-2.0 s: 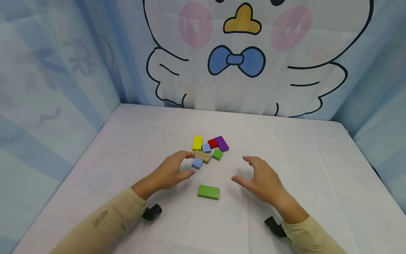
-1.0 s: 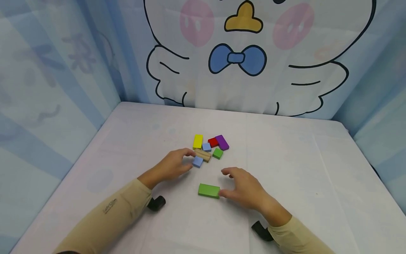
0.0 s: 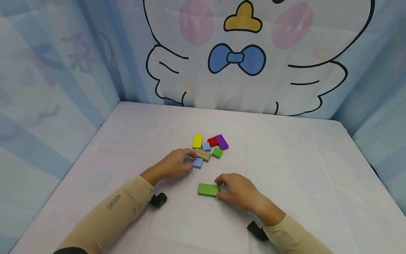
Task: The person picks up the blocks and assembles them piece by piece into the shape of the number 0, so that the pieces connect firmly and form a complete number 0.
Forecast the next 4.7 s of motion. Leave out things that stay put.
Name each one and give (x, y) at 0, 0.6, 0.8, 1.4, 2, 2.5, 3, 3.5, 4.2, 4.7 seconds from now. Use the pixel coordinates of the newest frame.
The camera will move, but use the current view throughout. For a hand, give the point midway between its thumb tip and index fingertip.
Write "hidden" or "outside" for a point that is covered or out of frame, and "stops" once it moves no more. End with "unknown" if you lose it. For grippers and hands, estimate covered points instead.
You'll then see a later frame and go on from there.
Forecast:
light blue square block: (198, 162) (198, 163) (198, 163) (196, 164) (194, 166) (193, 169) (193, 171) (192, 174) (192, 176) (192, 177)
left hand: (197, 161) (197, 161) (198, 161) (196, 163) (195, 165) (193, 168) (194, 171) (193, 174) (192, 176) (192, 177)

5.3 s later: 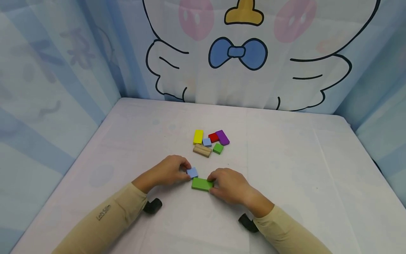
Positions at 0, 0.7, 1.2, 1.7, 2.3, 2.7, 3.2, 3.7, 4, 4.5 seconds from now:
right hand: (210, 185) (210, 185) (210, 184) (211, 184) (212, 182) (214, 180) (217, 175) (223, 153) (222, 150) (220, 147)

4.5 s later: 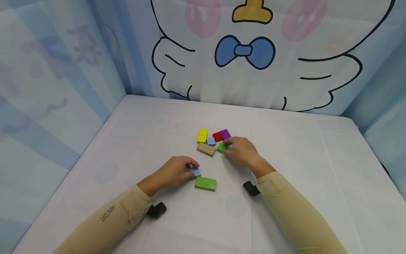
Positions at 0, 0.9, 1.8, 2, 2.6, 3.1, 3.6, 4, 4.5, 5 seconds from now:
green square block: (223, 147) (222, 147) (224, 151) (224, 153) (224, 157) (224, 158) (223, 160) (221, 164) (220, 169) (221, 172)
right hand: (225, 146) (224, 147) (226, 150) (226, 151) (226, 156) (227, 158) (226, 159) (224, 163) (223, 170) (224, 172)

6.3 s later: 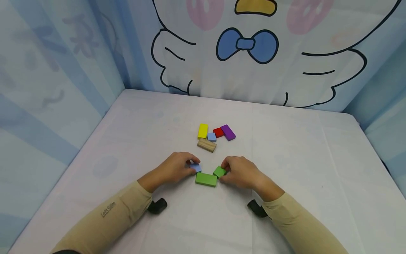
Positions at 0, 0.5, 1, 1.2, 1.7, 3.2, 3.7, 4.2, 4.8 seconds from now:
right hand: (222, 173) (222, 172) (222, 164) (224, 158) (230, 141) (231, 135) (232, 135) (238, 135) (239, 135)

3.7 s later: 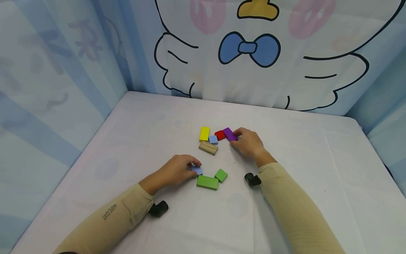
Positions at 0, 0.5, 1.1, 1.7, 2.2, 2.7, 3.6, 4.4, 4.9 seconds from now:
long purple block: (231, 135) (234, 138) (235, 141) (235, 140) (235, 139) (235, 141) (234, 143) (230, 151) (228, 158)
right hand: (233, 137) (240, 138) (241, 137) (235, 138) (236, 139) (236, 139) (235, 141) (232, 150) (229, 156)

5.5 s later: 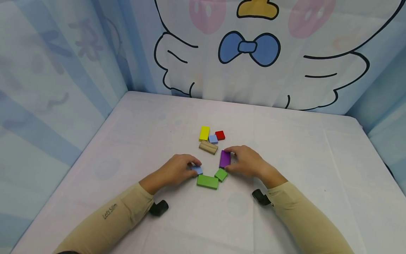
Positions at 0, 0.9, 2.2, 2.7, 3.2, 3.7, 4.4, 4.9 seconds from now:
right hand: (226, 158) (226, 159) (226, 159) (226, 159) (227, 158) (228, 157) (227, 139) (224, 133)

